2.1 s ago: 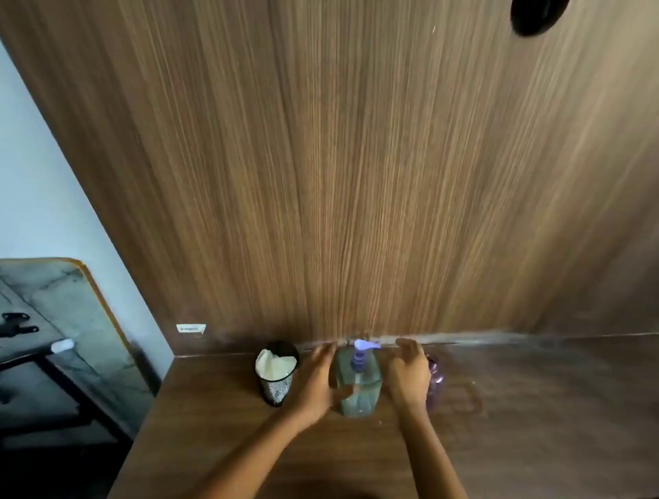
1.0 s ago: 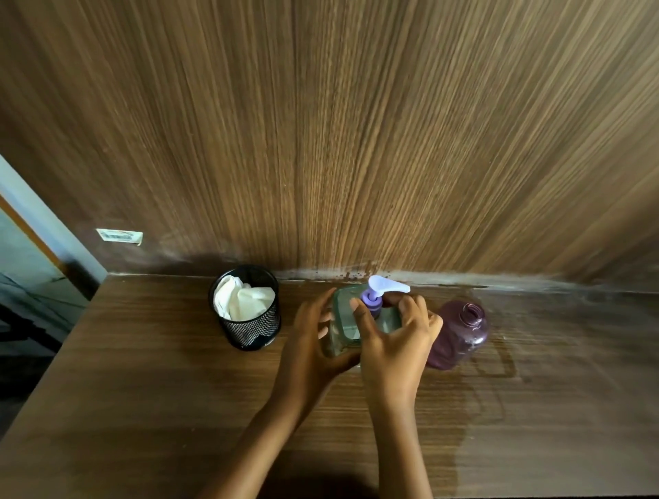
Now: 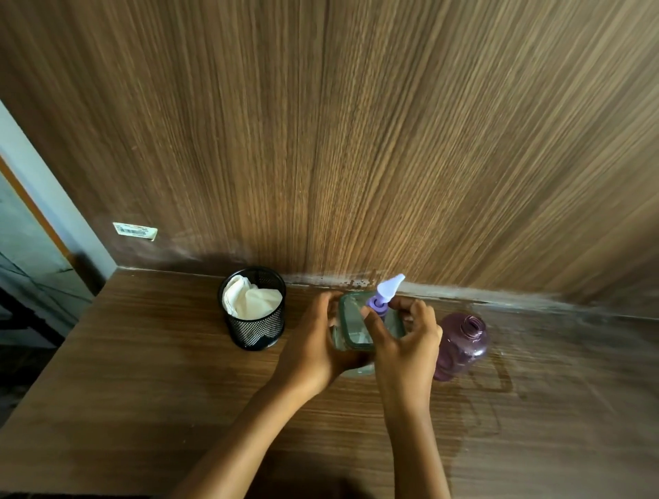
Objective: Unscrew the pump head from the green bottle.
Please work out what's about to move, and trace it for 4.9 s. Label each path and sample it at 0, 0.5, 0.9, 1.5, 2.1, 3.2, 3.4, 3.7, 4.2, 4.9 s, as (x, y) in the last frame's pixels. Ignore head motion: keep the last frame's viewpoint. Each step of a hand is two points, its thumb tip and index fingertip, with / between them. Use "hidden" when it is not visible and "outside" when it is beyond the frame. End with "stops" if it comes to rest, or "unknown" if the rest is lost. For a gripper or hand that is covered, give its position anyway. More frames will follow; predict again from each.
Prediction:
lavender pump head with tube: (381, 299) (381, 302) (379, 300) (379, 299) (382, 298) (381, 300) (382, 299) (379, 303) (381, 300) (442, 281)
right hand: (362, 306)/(384, 302) (357, 309)/(386, 291) (376, 309)/(375, 289) (374, 310)/(372, 290) (369, 306)/(379, 302) (359, 312)/(385, 296) (369, 312)/(381, 293) (370, 320)/(398, 270) (374, 315)/(377, 295) (429, 288)/(431, 277)

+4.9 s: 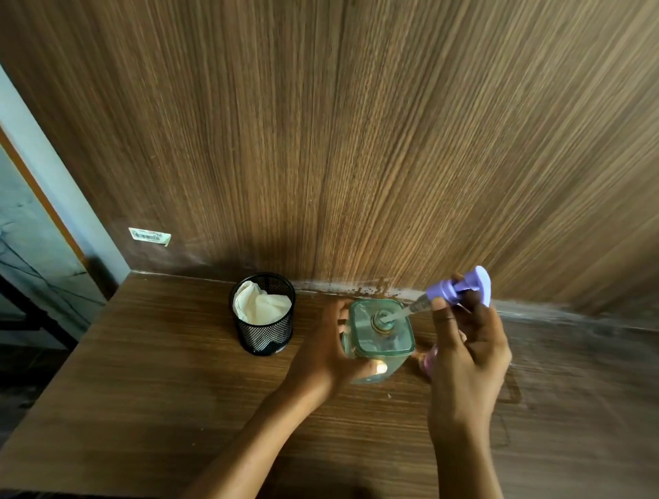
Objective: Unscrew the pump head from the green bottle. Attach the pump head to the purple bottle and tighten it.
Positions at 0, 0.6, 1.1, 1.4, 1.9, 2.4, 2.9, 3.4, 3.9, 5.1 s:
lavender pump head with tube: (451, 290) (518, 283) (515, 296) (514, 302) outside outside (609, 318) (522, 300) (494, 320) (491, 326)
round purple bottle: (429, 360) (429, 360) (429, 360) (429, 360) (429, 360) (476, 350) (474, 350) (468, 357) stops
left hand: (385, 367)/(362, 304) (386, 367)/(354, 287) (416, 367)/(364, 266) (440, 355)/(374, 260) (491, 380)/(467, 307) (491, 376)/(450, 317) (479, 373)/(458, 318) (459, 393)/(448, 319) (487, 370)/(456, 313) (472, 357)/(461, 320)
right hand: (438, 296)/(440, 286) (512, 292)/(516, 270) (505, 300)/(515, 277) (512, 305)/(510, 289) (655, 350)/outside (652, 340)/outside (585, 316)/(607, 310) (512, 316)/(517, 287) (491, 336)/(485, 311) (481, 341)/(478, 319)

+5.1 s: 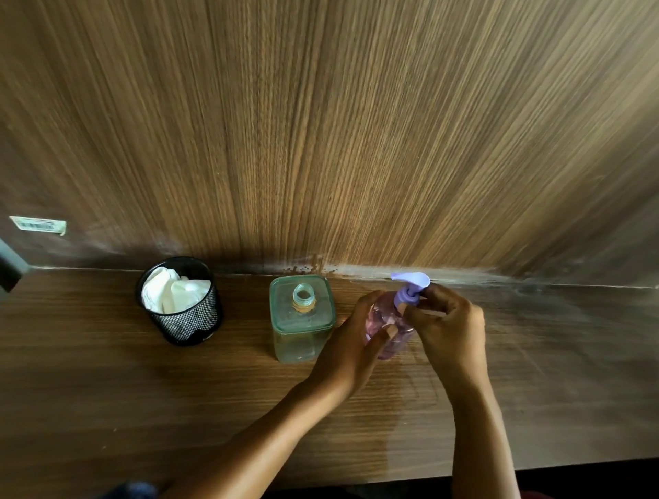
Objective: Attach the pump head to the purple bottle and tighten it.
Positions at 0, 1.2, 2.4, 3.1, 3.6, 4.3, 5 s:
right hand: (402, 308)/(399, 287) (403, 316)/(407, 274) (394, 307)/(411, 279) (399, 313)/(402, 277) (388, 310)/(409, 280) (387, 302)/(405, 287) (389, 306)/(408, 275)

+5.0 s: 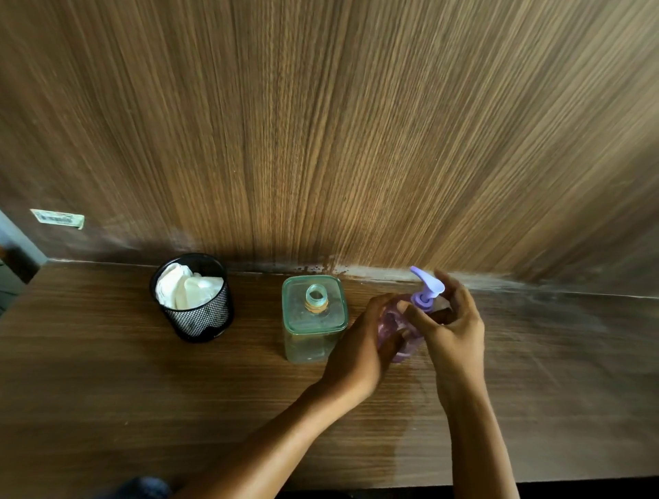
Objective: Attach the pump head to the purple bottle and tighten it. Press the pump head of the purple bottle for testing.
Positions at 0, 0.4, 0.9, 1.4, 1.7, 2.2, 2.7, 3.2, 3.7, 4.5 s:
lavender pump head with tube: (426, 294) (426, 295) (428, 295) (425, 296) (425, 298) (484, 308) (477, 313) stops
square green bottle: (313, 317) (313, 317) (313, 317) (313, 317) (314, 318) (295, 314) stops
round purple bottle: (401, 327) (401, 327) (402, 327) (400, 333) (399, 332) (446, 336) (447, 344) (449, 346) (449, 346) (441, 342)
left hand: (408, 329)/(407, 296) (412, 328)/(410, 298) (417, 328)/(416, 293) (345, 325)/(338, 256) (328, 348)/(308, 260) (303, 341)/(302, 273) (304, 340)/(299, 260) (306, 337)/(296, 256) (382, 458)/(395, 428) (425, 484)/(433, 453)
right hand: (403, 309)/(423, 279) (405, 310)/(417, 291) (406, 304)/(417, 294) (379, 319)/(427, 289) (383, 317)/(421, 299) (441, 332)/(461, 304) (447, 353)/(464, 314) (493, 326)/(501, 281) (495, 330)/(499, 291) (430, 346)/(495, 294)

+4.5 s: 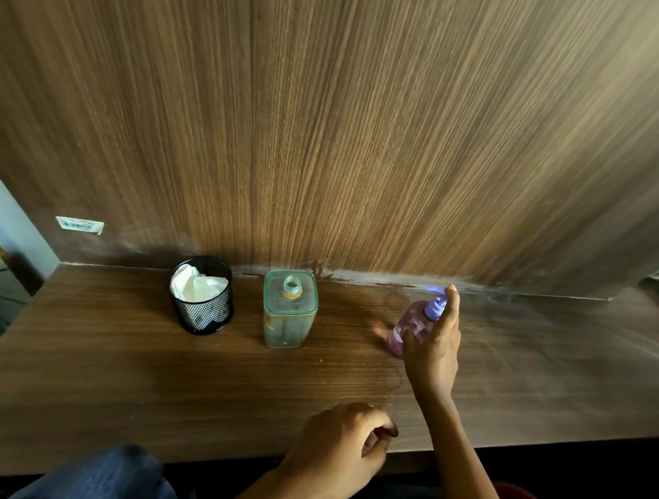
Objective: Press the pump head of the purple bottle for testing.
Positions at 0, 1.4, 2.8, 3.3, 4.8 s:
left hand: (397, 434)/(403, 411) (392, 442)/(401, 424) (387, 434)/(395, 417) (378, 421)/(390, 408) (356, 383)/(368, 376)

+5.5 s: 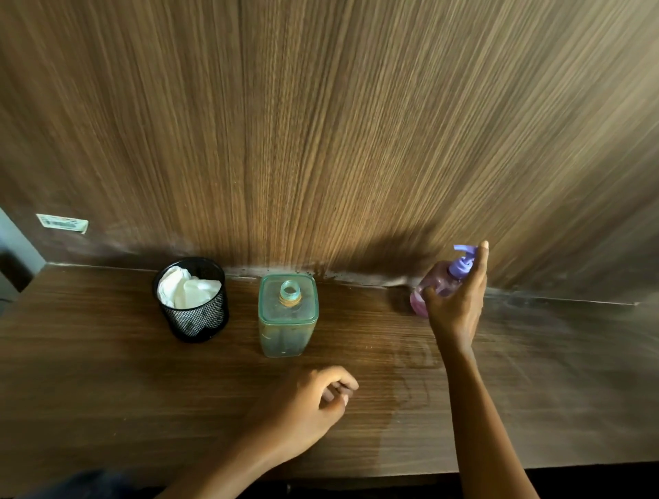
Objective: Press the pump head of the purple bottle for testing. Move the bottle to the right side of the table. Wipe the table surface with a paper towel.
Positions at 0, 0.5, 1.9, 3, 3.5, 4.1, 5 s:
square green bottle: (287, 314) (287, 314) (449, 329) (444, 335) stops
white paper towel: hidden hidden hidden hidden (191, 291) (189, 266) (274, 297)
left hand: (349, 394)/(362, 383) (344, 389)/(357, 379) (283, 345)/(294, 353) (292, 342)/(305, 341) (137, 305)/(153, 299) (124, 283)/(136, 278) (248, 266)/(256, 287)
right hand: (427, 288)/(486, 244) (427, 292)/(491, 249) (436, 323)/(477, 299) (439, 302)/(464, 281) (213, 277)/(206, 272) (214, 257)/(211, 258) (303, 284)/(296, 281)

